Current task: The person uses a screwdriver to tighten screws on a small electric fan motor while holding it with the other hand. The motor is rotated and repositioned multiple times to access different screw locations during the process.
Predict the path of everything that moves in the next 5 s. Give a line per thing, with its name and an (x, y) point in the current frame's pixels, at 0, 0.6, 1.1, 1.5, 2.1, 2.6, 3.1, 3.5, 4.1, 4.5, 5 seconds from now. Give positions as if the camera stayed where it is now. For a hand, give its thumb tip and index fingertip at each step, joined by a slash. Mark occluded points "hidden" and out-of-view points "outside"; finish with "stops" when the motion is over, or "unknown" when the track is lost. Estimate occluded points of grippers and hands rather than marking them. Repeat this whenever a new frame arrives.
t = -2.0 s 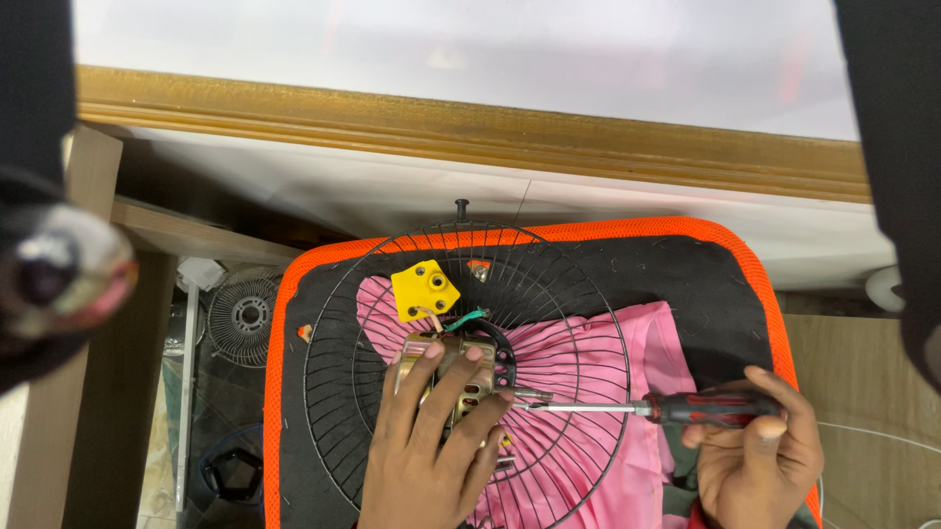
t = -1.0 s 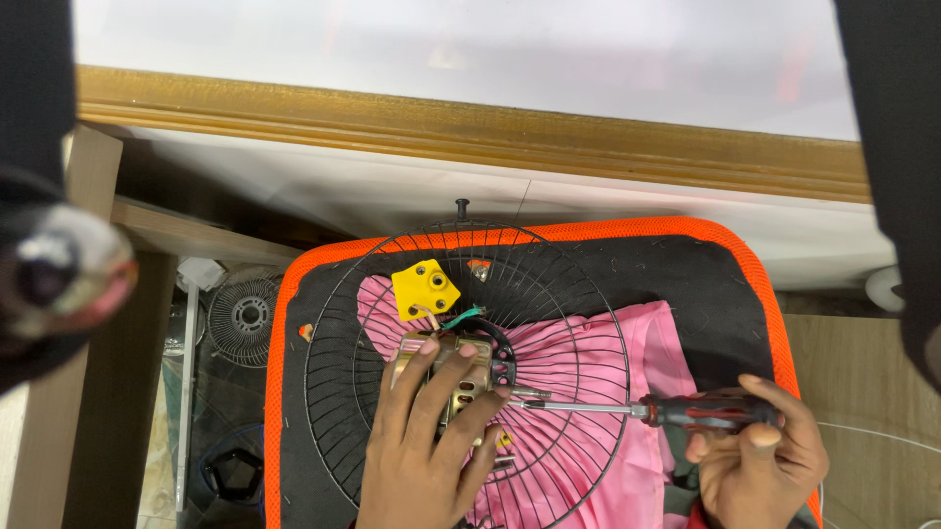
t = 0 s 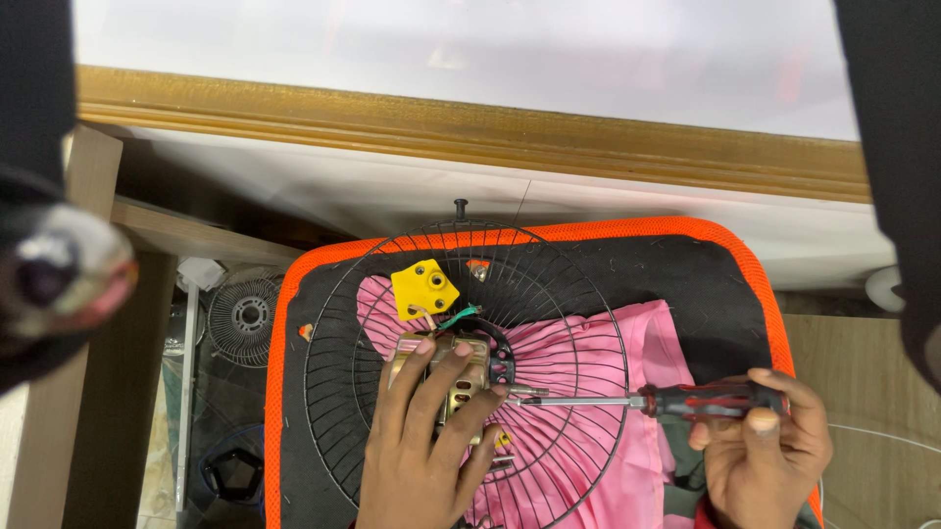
left hand: (496, 429)/(495, 392) (494, 425)/(492, 388) (489, 420)/(470, 378) (489, 419)/(485, 386) (490, 421)/(496, 391) stops
right hand: (764, 414)/(760, 384) (759, 412)/(751, 381) (750, 415)/(771, 355) (732, 425)/(747, 353) (745, 407)/(752, 352) (752, 405)/(752, 361) (751, 407)/(740, 360) (746, 406)/(748, 355) (755, 405)/(744, 358) (750, 405)/(749, 363) (758, 415)/(753, 370)

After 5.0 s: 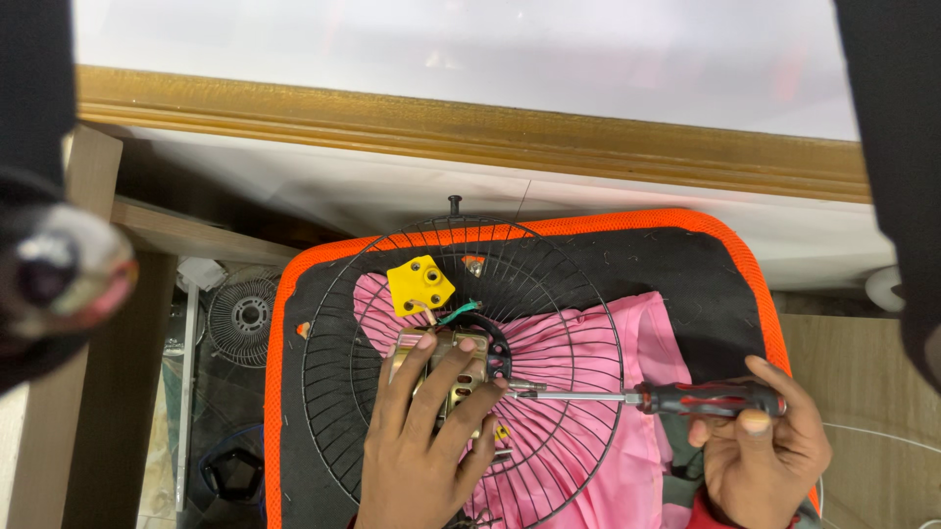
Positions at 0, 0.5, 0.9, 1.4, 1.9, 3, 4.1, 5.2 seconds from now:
right hand: (757, 413)/(752, 369) (750, 400)/(745, 360) (750, 414)/(756, 370) (753, 417)/(761, 357) (752, 415)/(749, 369) (751, 409)/(729, 375) (747, 414)/(730, 359) (736, 429)/(728, 368)

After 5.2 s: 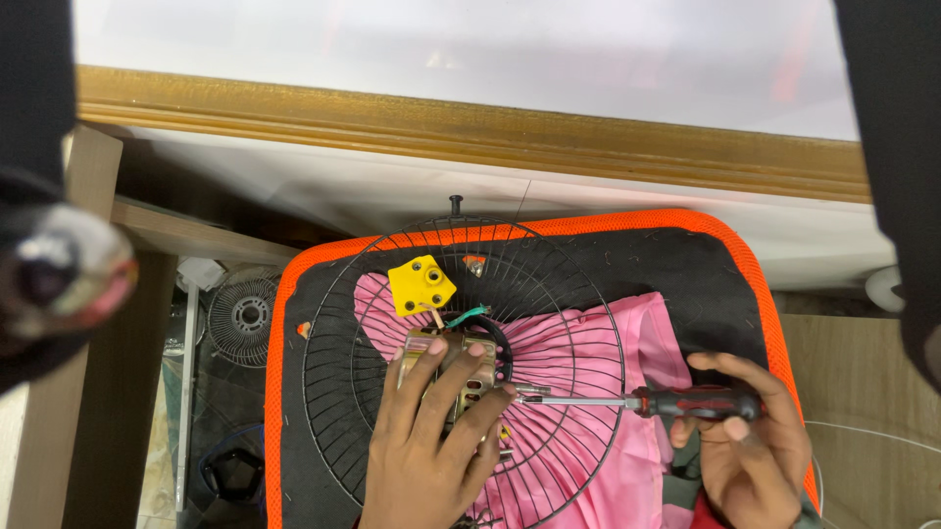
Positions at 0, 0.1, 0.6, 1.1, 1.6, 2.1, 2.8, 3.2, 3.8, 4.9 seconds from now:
red and black screwdriver: (648, 401) (649, 403) (649, 405) (651, 405) (652, 406) (645, 403) (648, 413) (677, 398) (663, 395) (652, 425)
brass-colored fan motor: (445, 384) (446, 383) (440, 381) (444, 382) (446, 383) (441, 383) (444, 385) (457, 386) (457, 401) (475, 386)
left hand: (493, 423)/(502, 393) (493, 423)/(502, 393) (489, 421)/(497, 391) (493, 422)/(499, 391) (492, 423)/(500, 392) (492, 419)/(476, 373) (493, 425)/(464, 367) (501, 430)/(411, 337) (474, 462)/(433, 355) (531, 454)/(405, 329)
right hand: (736, 429)/(728, 368) (729, 425)/(737, 363) (748, 414)/(722, 389) (740, 440)/(738, 387) (727, 439)/(733, 386) (721, 431)/(729, 373) (742, 413)/(726, 372) (778, 411)/(753, 397) (767, 409)/(743, 393) (753, 425)/(734, 395)

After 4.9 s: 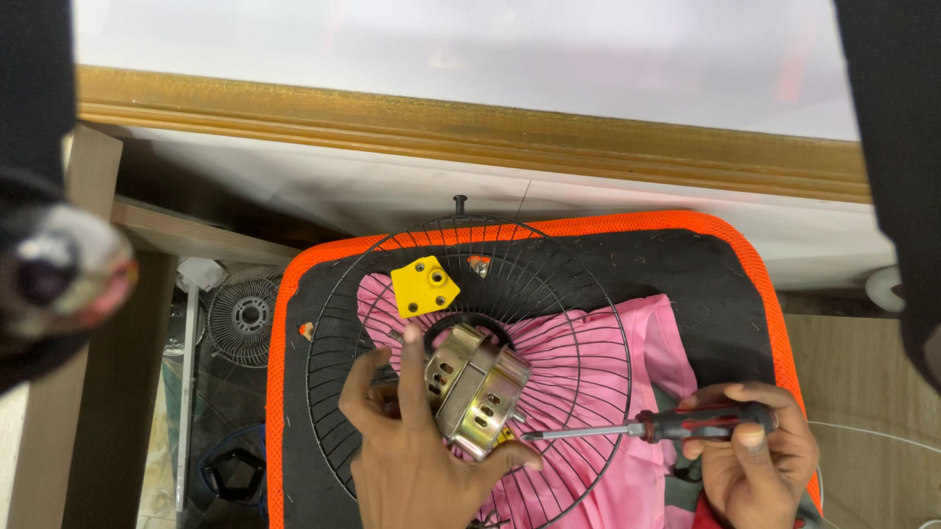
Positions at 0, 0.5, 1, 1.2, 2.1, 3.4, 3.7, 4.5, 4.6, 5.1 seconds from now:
red and black screwdriver: (651, 428) (637, 431) stops
left hand: (530, 458)/(404, 332) (495, 466)/(463, 354) (502, 436)/(483, 347) (508, 444)/(482, 347) (511, 445)/(492, 354) (504, 448)/(497, 359) stops
right hand: (752, 428)/(733, 398) (738, 434)/(718, 400) (732, 440)/(723, 404) (732, 444)/(722, 409) (739, 465)/(738, 423) (759, 464)/(731, 414) (759, 466)/(730, 415) (747, 440)/(714, 401) (737, 436)/(712, 405) (739, 434)/(715, 393)

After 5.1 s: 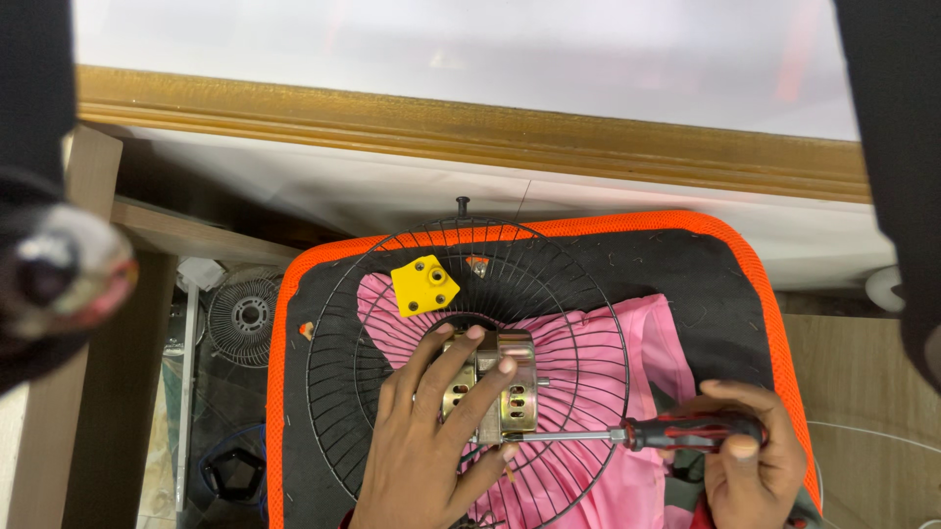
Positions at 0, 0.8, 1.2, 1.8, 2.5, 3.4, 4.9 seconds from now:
red and black screwdriver: (637, 433) (638, 444) (637, 447) (633, 453) stops
right hand: (742, 437)/(718, 395) (723, 462)/(730, 445) (721, 467)/(726, 461) (717, 465)/(705, 441) (690, 478)/(713, 454) (705, 472)/(702, 442) (661, 435)/(683, 432)

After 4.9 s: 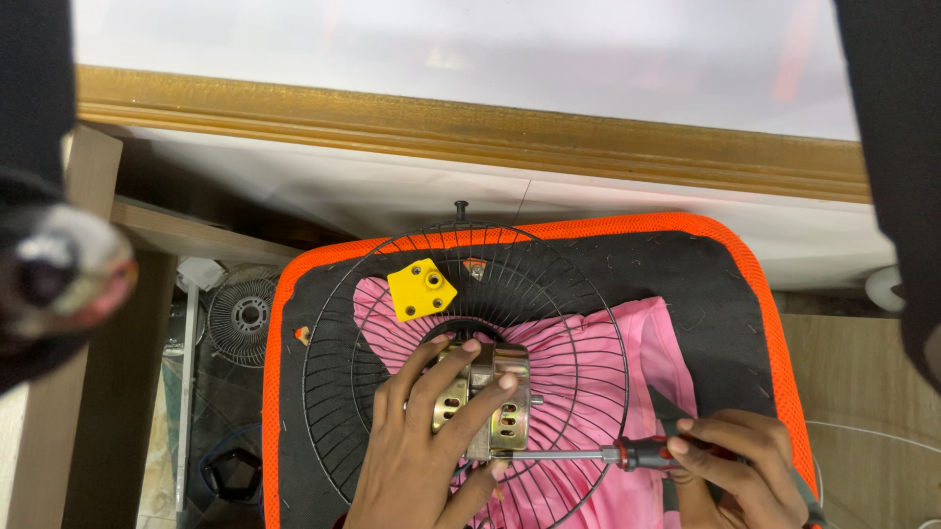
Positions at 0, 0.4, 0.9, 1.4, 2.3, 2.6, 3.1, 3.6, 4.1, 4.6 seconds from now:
red and black screwdriver: (629, 454) (628, 469) (627, 468) (625, 482) (621, 479) (620, 484) (615, 499) (617, 491) stops
left hand: (500, 465)/(506, 379) (497, 470)/(503, 381) (498, 470)/(504, 380) (493, 482)/(507, 389) (492, 482)/(505, 387) (494, 479)/(503, 386) (494, 480)/(493, 379) (498, 477)/(476, 361) (492, 484)/(477, 363) (497, 478)/(472, 359)
right hand: (660, 436)/(682, 434) (707, 480)/(681, 440) (679, 473)/(680, 440) (665, 518)/(662, 462) (655, 488)/(646, 456) (665, 481)/(645, 458) (656, 521)/(622, 469) (633, 504)/(626, 463) (626, 494)/(629, 440) (641, 488)/(661, 462)

